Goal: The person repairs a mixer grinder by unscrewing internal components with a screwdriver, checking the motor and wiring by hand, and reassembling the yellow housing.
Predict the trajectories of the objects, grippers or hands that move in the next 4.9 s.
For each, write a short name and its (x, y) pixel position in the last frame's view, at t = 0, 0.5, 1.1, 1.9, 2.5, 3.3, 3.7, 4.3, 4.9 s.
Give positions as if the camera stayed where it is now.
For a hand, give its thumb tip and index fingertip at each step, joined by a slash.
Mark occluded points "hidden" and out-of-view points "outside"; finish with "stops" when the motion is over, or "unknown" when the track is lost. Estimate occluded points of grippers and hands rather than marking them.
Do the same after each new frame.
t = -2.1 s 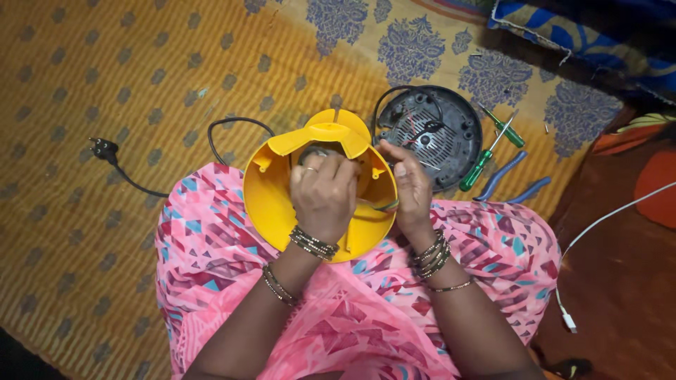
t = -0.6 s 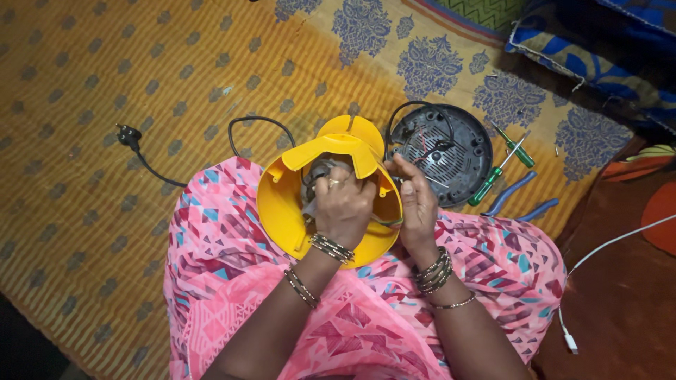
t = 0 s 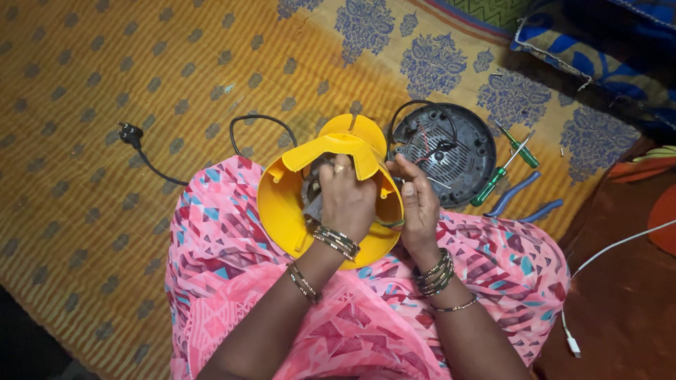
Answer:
yellow mixer grinder housing with motor: (331, 197) (328, 196) (330, 197) (346, 195) (346, 188) stops
long green-handled screwdriver: (501, 172) (501, 172) (501, 172) (501, 172) (501, 172) (490, 182) (556, 159) (409, 222) (359, 219)
left hand: (371, 183)/(371, 171) (365, 171)/(367, 162) (359, 197)/(370, 184) (340, 223)/(328, 161) (341, 204)/(325, 130) (342, 204)/(325, 129) (343, 206)/(325, 130) stops
right hand: (408, 184)/(400, 159) (405, 185)/(398, 160) (406, 184)/(399, 162) (416, 179)/(409, 159) (570, 139)/(571, 130) (485, 198)/(490, 200) (559, 161)/(574, 160) (459, 210)/(480, 201) (372, 223)/(382, 213)

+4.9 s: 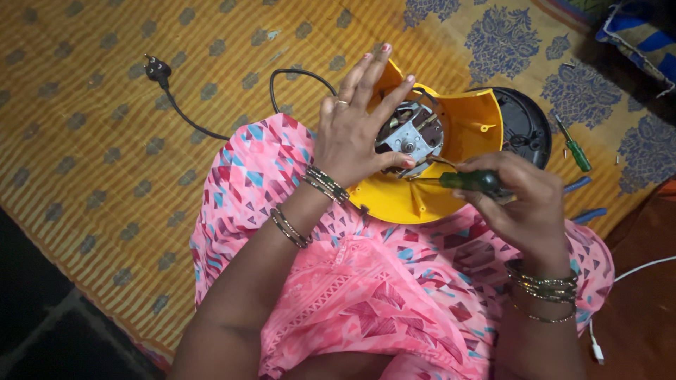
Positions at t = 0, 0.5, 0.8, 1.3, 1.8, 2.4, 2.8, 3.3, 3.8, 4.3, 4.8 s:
long green-handled screwdriver: (454, 180) (454, 181) (457, 184) (472, 188) (611, 175) (652, 131) (661, 125) (630, 123) (628, 125) (646, 128) outside
small metal screw: hidden hidden hidden (386, 193) (488, 160) hidden hidden hidden hidden hidden hidden
right hand: (457, 188)/(475, 177) (456, 189)/(472, 173) (463, 194)/(473, 176) (498, 198)/(511, 174) (655, 197)/(671, 182) outside outside (635, 133)/(664, 125) (630, 128)/(656, 120) (649, 138)/outside outside

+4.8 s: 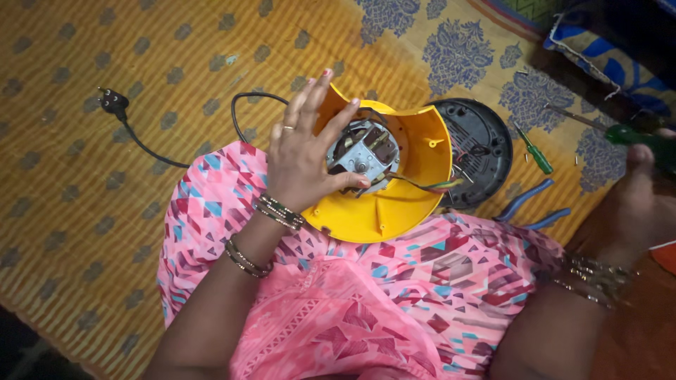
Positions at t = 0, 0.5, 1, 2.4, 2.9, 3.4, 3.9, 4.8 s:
long green-handled screwdriver: (618, 133) (602, 161) (535, 165) (454, 171) (446, 168) (445, 167) (444, 166) (439, 164)
small metal screw: hidden (473, 111) (416, 132) (399, 133) hidden hidden hidden hidden
right hand: (628, 152)/(656, 145) (622, 210)/(649, 200) (586, 183)/(618, 163) (455, 180)/(485, 172) (442, 176)/(469, 170) (440, 175)/(466, 169) (440, 176)/(465, 170) (437, 174)/(457, 167)

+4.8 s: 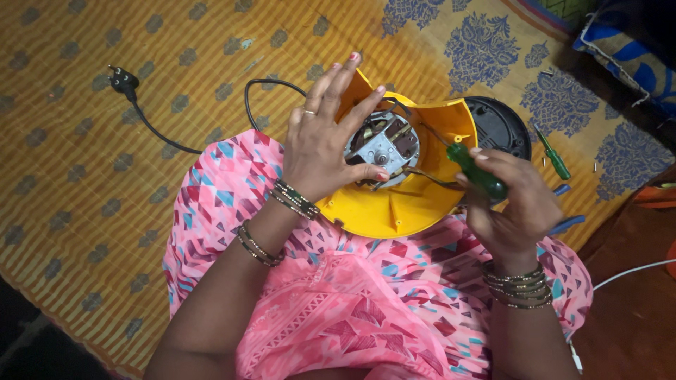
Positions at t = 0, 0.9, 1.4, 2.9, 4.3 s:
long green-handled screwdriver: (463, 158) (477, 165) (469, 160) (457, 164) (463, 167)
right hand: (459, 168)/(481, 161) (475, 172)/(510, 166) (463, 166)/(498, 159) (459, 186)/(494, 176) (466, 184)/(503, 178)

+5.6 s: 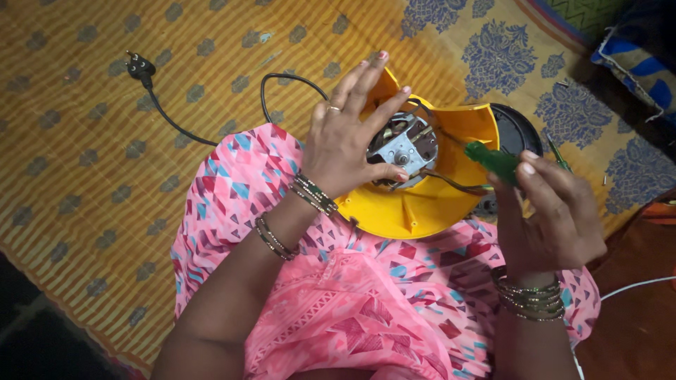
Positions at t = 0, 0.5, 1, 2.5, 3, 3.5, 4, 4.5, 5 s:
long green-handled screwdriver: (482, 154) (482, 152) (482, 152) (480, 150) (480, 147) (481, 145) (478, 146) (471, 146) (471, 146)
right hand: (494, 170)/(520, 168) (496, 170)/(526, 164) (497, 170)/(527, 161) (490, 166)/(518, 160) (490, 159)/(523, 155) (501, 156)/(526, 153) (497, 147)/(512, 152) (488, 150)/(500, 149) (480, 152)/(501, 154)

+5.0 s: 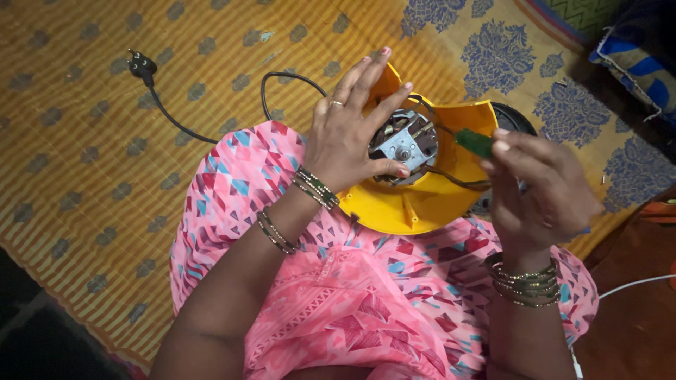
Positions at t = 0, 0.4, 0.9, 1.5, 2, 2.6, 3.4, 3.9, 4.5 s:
right hand: (480, 148)/(501, 149) (493, 146)/(497, 144) (482, 151)/(497, 154) (461, 161)/(499, 167) (452, 164)/(476, 155) (464, 151)/(486, 155) (455, 162)/(487, 165) (461, 171)/(484, 156) (463, 166)/(491, 152)

